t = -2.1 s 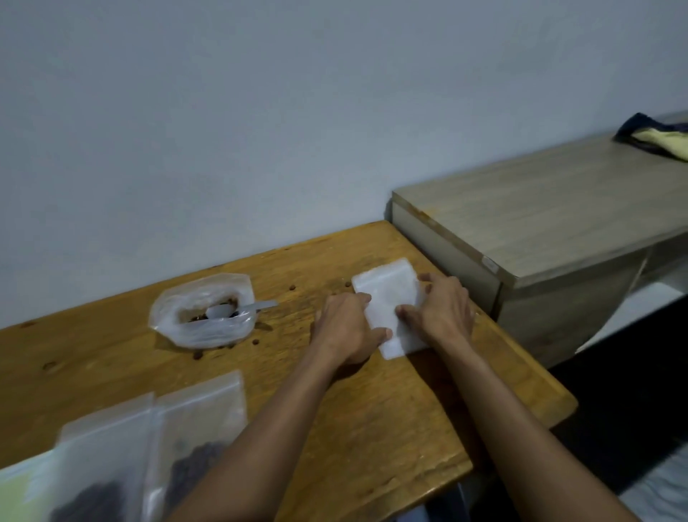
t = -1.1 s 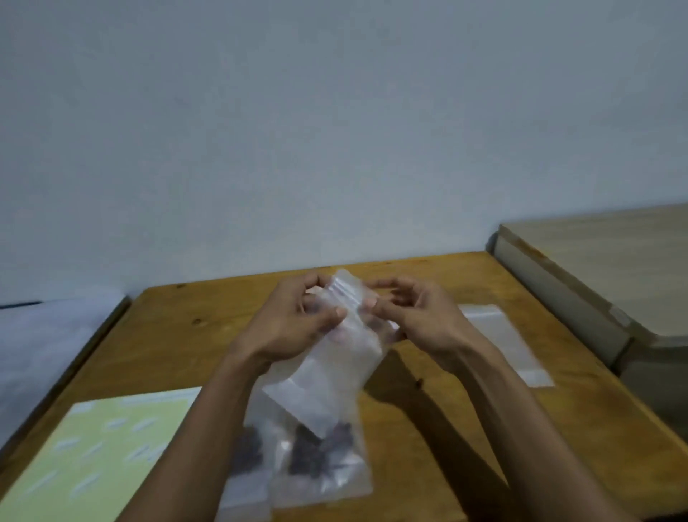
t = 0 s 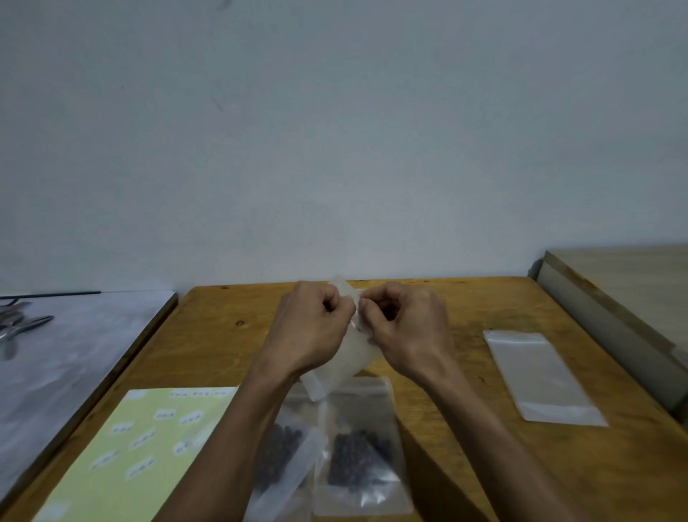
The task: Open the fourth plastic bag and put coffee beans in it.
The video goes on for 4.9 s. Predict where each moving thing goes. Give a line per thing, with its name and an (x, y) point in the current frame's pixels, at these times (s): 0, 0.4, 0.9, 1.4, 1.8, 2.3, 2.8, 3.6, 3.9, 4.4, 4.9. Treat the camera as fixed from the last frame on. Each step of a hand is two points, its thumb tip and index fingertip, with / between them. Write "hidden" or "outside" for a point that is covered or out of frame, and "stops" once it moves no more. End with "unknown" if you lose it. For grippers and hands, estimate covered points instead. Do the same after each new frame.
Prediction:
clear zip pouch: (344, 350) (341, 329) (342, 332) (327, 309) (316, 337) (315, 351) (312, 365) (315, 364) (316, 360) (315, 361) (322, 363)
metal spoon: (395, 322) (395, 322) (395, 322) (395, 322) (395, 322) (396, 318) (396, 309) (403, 319) (414, 321) (416, 313) (416, 302)
left hand: (349, 295)/(337, 324) (335, 287)/(322, 310) (351, 292)/(344, 314) (359, 336)/(358, 271) (351, 354)/(342, 291) (360, 355)/(345, 321) (362, 368)/(344, 345) (369, 365)/(352, 342) (366, 360)/(344, 332) (362, 356)/(340, 315) (366, 358)/(346, 312)
right hand: (364, 298)/(357, 300) (360, 302)/(356, 291) (360, 320)/(341, 295) (354, 311)/(359, 290) (399, 317)/(423, 307) (407, 313)/(404, 309) (402, 298)/(404, 285) (402, 342)/(395, 322) (424, 313)/(419, 306) (435, 304)/(433, 302) (426, 296)/(420, 288)

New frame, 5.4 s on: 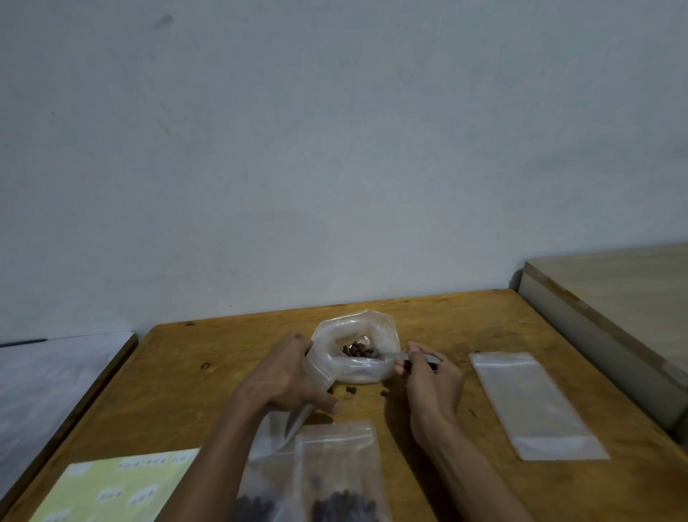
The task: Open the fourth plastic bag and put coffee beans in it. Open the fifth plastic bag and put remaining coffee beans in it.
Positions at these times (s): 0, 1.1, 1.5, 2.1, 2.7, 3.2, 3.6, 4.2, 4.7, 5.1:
clear zip pouch: (290, 414) (299, 401) (290, 415) (292, 416) (296, 368) (287, 393) (301, 429) (338, 493) (340, 512) (342, 512)
metal spoon: (394, 356) (396, 359) (393, 357) (383, 335) hidden hidden hidden hidden (406, 371) (406, 371)
left hand: (340, 406)/(320, 350) (348, 391)/(327, 341) (337, 411)/(320, 351) (343, 401)/(324, 361) (343, 356)/(303, 299) (264, 325)/(268, 330) (293, 363)/(301, 359) (305, 403)/(294, 419) (314, 421)/(292, 404) (419, 367)/(400, 346)
right hand: (413, 348)/(412, 343) (414, 346)/(410, 338) (411, 347)/(412, 342) (398, 326)/(390, 319) (333, 329)/(345, 320) (337, 322)/(340, 326) (313, 360)/(312, 361) (350, 402)/(358, 400) (346, 421)/(370, 392) (448, 365)/(449, 355)

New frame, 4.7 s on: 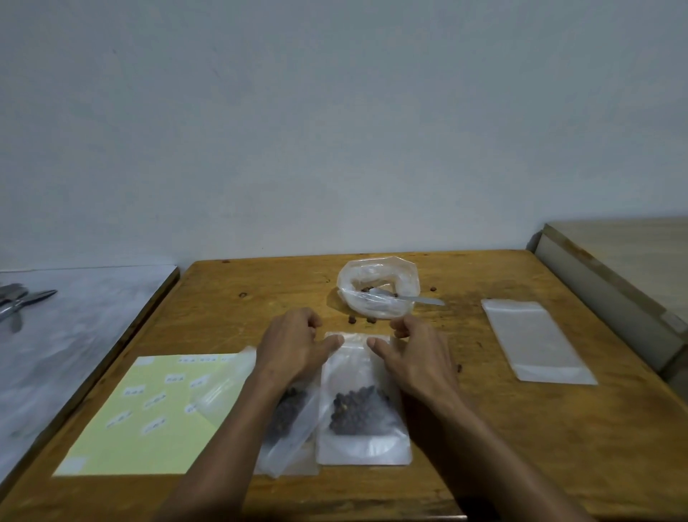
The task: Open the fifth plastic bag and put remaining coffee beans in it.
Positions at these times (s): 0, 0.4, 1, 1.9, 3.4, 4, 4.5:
clear zip pouch: (535, 340) (535, 340) (529, 339) (389, 292) (332, 300) (304, 333) (306, 294)
left hand: (342, 335)/(322, 323) (439, 286)/(423, 270) (521, 343)/(493, 322) (404, 242)/(370, 246) (333, 272)/(311, 295) (327, 284)/(321, 303) (360, 340)/(352, 255)
right hand: (370, 336)/(391, 317) (464, 291)/(466, 284) (539, 325)/(559, 329) (404, 259)/(402, 262) (364, 257)/(357, 258) (351, 307)/(333, 290) (348, 295)/(342, 276)

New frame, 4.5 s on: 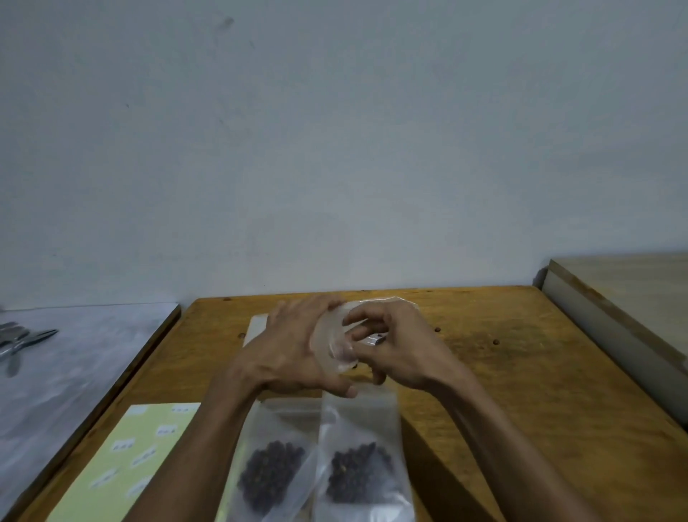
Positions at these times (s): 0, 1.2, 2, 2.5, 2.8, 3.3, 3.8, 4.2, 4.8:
clear zip pouch: (301, 347) (321, 361) (323, 367) (325, 364) (328, 366) (327, 367) (330, 366) (327, 355) (323, 363)
metal spoon: hidden (418, 318) (414, 333) (423, 332) (418, 327) (409, 329) (409, 332) (419, 339) (424, 331)
rolled-down plastic bag of coffee beans: (378, 328) (378, 328) (378, 328) (378, 328) (378, 328) (378, 328) (392, 323) (394, 324) (387, 326)
left hand: (357, 397)/(350, 301) (374, 361)/(348, 322) (380, 364)/(353, 323) (376, 366)/(359, 330) (383, 366)/(361, 328) (386, 367)/(359, 327) (389, 373)/(366, 331) (381, 362)/(366, 313) (371, 373)/(350, 323)
right hand: (346, 346)/(339, 326) (422, 322)/(417, 313) (414, 347)/(410, 335) (437, 335)/(430, 326) (413, 349)/(408, 330) (403, 354)/(400, 337) (403, 352)/(401, 333) (437, 336)/(427, 337) (451, 332)/(443, 328)

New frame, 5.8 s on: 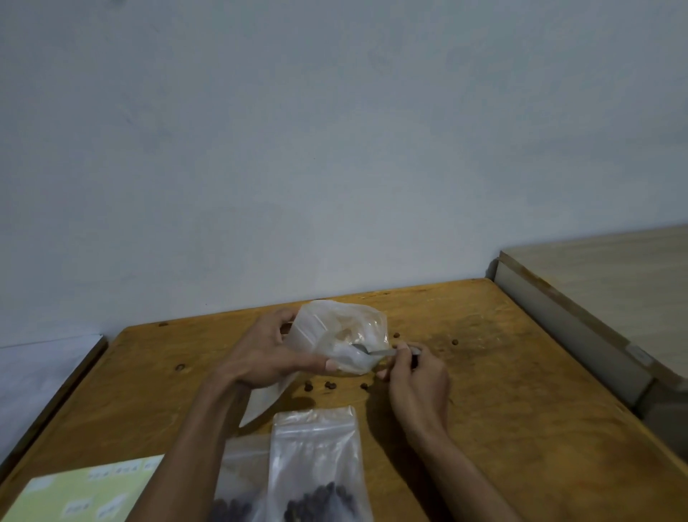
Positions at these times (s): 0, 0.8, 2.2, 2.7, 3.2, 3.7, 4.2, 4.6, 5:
clear zip pouch: (279, 371) (276, 380) (278, 386) (276, 388) (293, 361) (287, 369) (276, 373) (278, 381) (287, 373)
metal spoon: (385, 352) (380, 356) (371, 336) (365, 341) (383, 355) (382, 358) (382, 355) (386, 351) (394, 357)
left hand: (333, 374)/(322, 322) (315, 406)/(312, 334) (326, 403)/(304, 337) (321, 404)/(305, 339) (327, 376)/(316, 316) (323, 392)/(316, 327) (312, 399)/(303, 336) (320, 401)/(307, 341) (324, 398)/(311, 333)
right hand: (404, 344)/(390, 350) (400, 351)/(397, 345) (383, 333)/(373, 327) (369, 339)/(360, 331) (405, 347)/(394, 346) (402, 352)/(394, 348) (401, 350)/(394, 346) (408, 348)/(402, 344) (418, 349)/(413, 349)

